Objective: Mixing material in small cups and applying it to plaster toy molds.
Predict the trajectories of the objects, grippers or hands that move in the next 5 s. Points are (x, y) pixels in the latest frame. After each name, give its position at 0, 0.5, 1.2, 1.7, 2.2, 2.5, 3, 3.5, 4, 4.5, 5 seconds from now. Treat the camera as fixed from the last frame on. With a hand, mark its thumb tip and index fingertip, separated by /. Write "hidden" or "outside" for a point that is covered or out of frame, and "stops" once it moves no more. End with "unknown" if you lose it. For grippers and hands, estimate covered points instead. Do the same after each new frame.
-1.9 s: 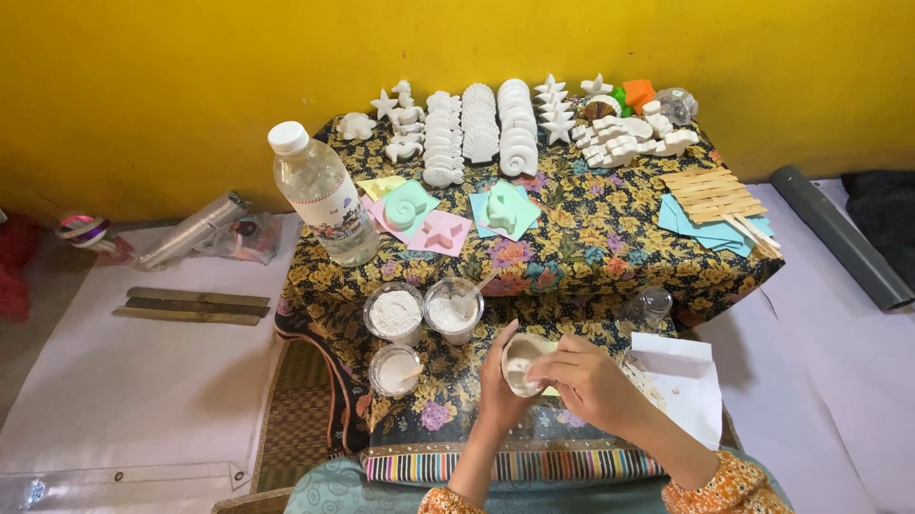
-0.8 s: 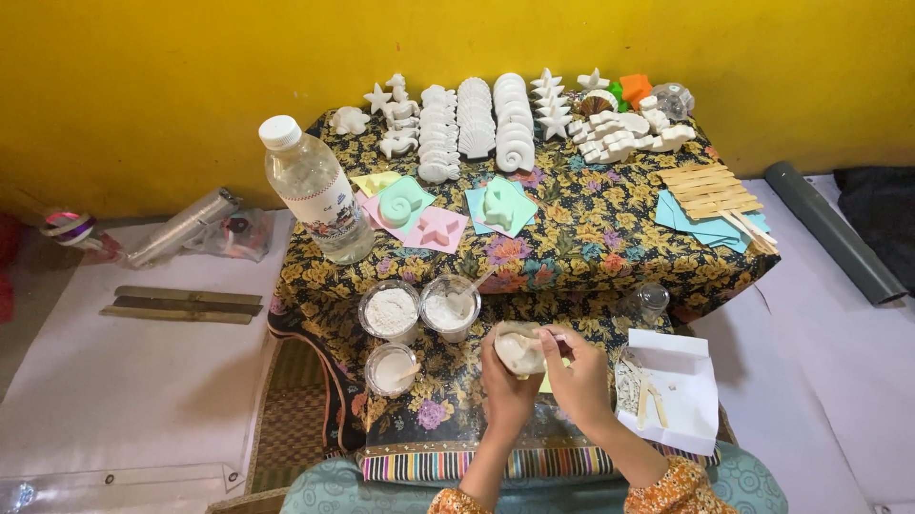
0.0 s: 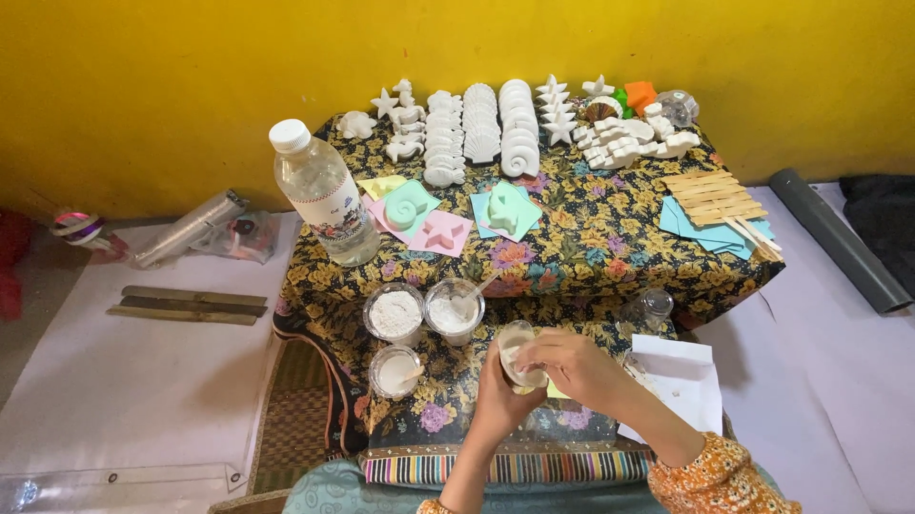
small wooden stirring spoon: (519, 354) (515, 349) (517, 355) (520, 352) (515, 344) (512, 369) (522, 343) (516, 370) (518, 365) (524, 353) (539, 351)
left hand: (547, 390)/(524, 334) (539, 371)/(511, 338) (529, 360)/(486, 327) (536, 360)/(497, 341) (539, 369)/(489, 331) (530, 363)/(502, 332) (535, 363)/(503, 331) (543, 393)/(531, 340) (541, 386)/(520, 336) (529, 363)/(495, 320) (523, 356)/(492, 322)
right hand: (543, 368)/(520, 366) (546, 361)/(527, 361) (532, 371)/(522, 366) (538, 369)/(523, 361) (532, 365)/(516, 354) (529, 385)/(516, 372) (541, 361)/(528, 350) (539, 371)/(522, 374) (549, 375)/(528, 379) (548, 370)/(535, 360) (559, 349)/(548, 349)

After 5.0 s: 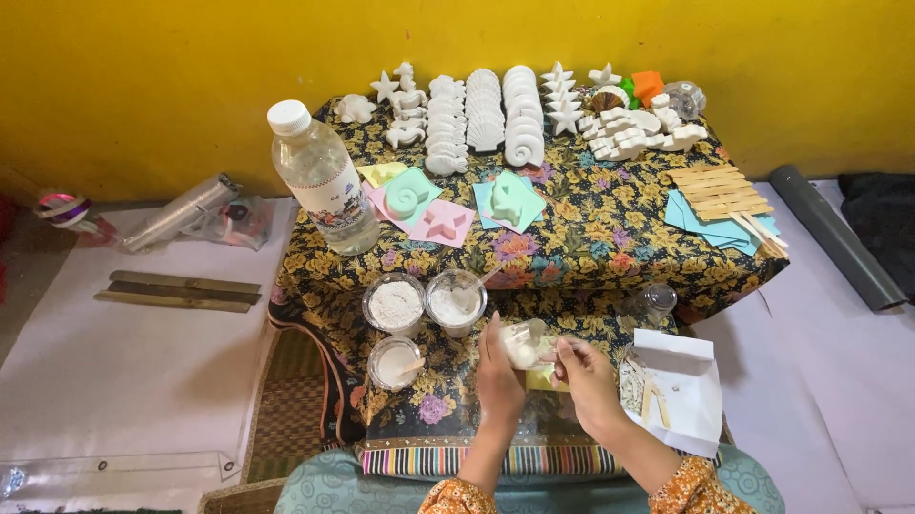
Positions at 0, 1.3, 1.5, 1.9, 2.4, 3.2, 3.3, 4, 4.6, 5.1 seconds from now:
small plastic mixing cup: (525, 347) (511, 353) (514, 351) (511, 355) (514, 355) (521, 364) (517, 364) (505, 366) (513, 368) (479, 369)
small wooden stirring spoon: (540, 347) (517, 352) (510, 347) (505, 359) (526, 358) (525, 348) (516, 360) (514, 363) (513, 351) (493, 358)
left hand: (524, 351)/(494, 316) (535, 369)/(504, 321) (539, 366)/(509, 319) (534, 378)/(512, 325) (521, 357)/(491, 318) (543, 377)/(515, 329) (542, 382)/(517, 327) (531, 378)/(496, 324) (535, 375)/(508, 331) (507, 380)/(478, 349)
right hand: (561, 345)/(550, 345) (546, 356)/(534, 363) (530, 353)/(517, 359) (528, 362)/(512, 365) (539, 367)/(530, 361) (552, 364)/(529, 354) (536, 370)/(520, 375) (533, 368)/(524, 374) (538, 364)/(522, 367) (513, 275)/(511, 267)

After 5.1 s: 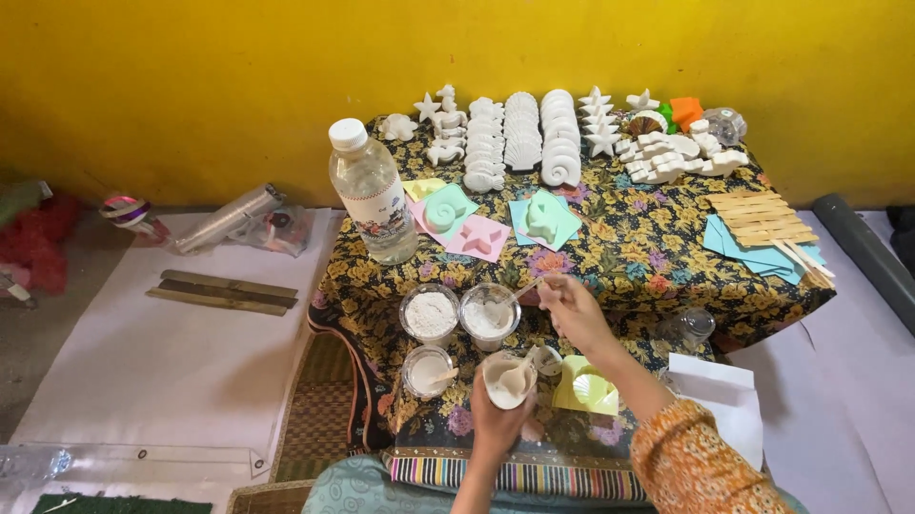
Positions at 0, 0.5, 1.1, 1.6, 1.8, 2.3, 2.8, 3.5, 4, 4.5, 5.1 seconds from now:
small plastic mixing cup: (506, 381) (494, 380) (495, 372) (492, 384) (495, 385) (551, 391) (564, 390) (572, 392) stops
small wooden stirring spoon: (520, 371) (508, 369) (507, 360) (502, 366) (504, 368) (566, 394) (574, 398) (573, 395) (582, 401) (591, 387) (596, 391)
clear plastic spoon: (515, 298) (507, 304) (512, 373) (502, 303) stops
left hand: (535, 393)/(506, 361) (521, 390)/(493, 361) (523, 383)/(497, 355) (515, 387)/(495, 361) (517, 382)/(495, 362) (572, 398)/(544, 361) (585, 402)/(558, 356) (597, 410)/(570, 357) stops
right hand: (543, 289)/(541, 281) (532, 279)/(521, 298) (525, 373)/(526, 379) (502, 304)/(501, 274) (547, 316)/(544, 288) (587, 408)/(585, 394) (590, 414)/(585, 400) (591, 423)/(586, 405) (606, 424)/(604, 412) (616, 412)/(607, 391) (616, 411)/(614, 403)

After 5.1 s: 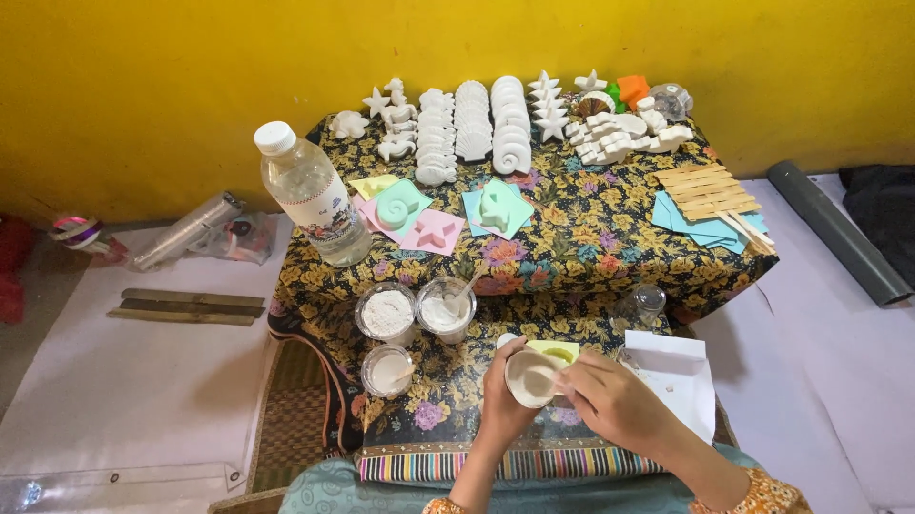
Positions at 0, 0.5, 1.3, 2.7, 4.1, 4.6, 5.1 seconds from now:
small plastic mixing cup: (532, 377) (536, 372) (522, 369) (512, 361) (509, 365) (516, 361) (518, 360)
small wooden stirring spoon: (548, 374) (536, 365) (522, 374) (528, 346) (504, 368) (519, 366) (524, 362)
left hand: (558, 390)/(525, 339) (558, 386)/(532, 336) (550, 376)/(513, 336) (533, 360)/(498, 330) (538, 389)/(512, 322) (539, 384)/(512, 316) (543, 374)/(511, 312)
right hand: (568, 392)/(564, 385) (553, 385)/(546, 371) (544, 397)/(534, 381) (552, 362)/(547, 357) (536, 373)/(523, 378) (547, 374)/(529, 369) (558, 383)/(530, 367)

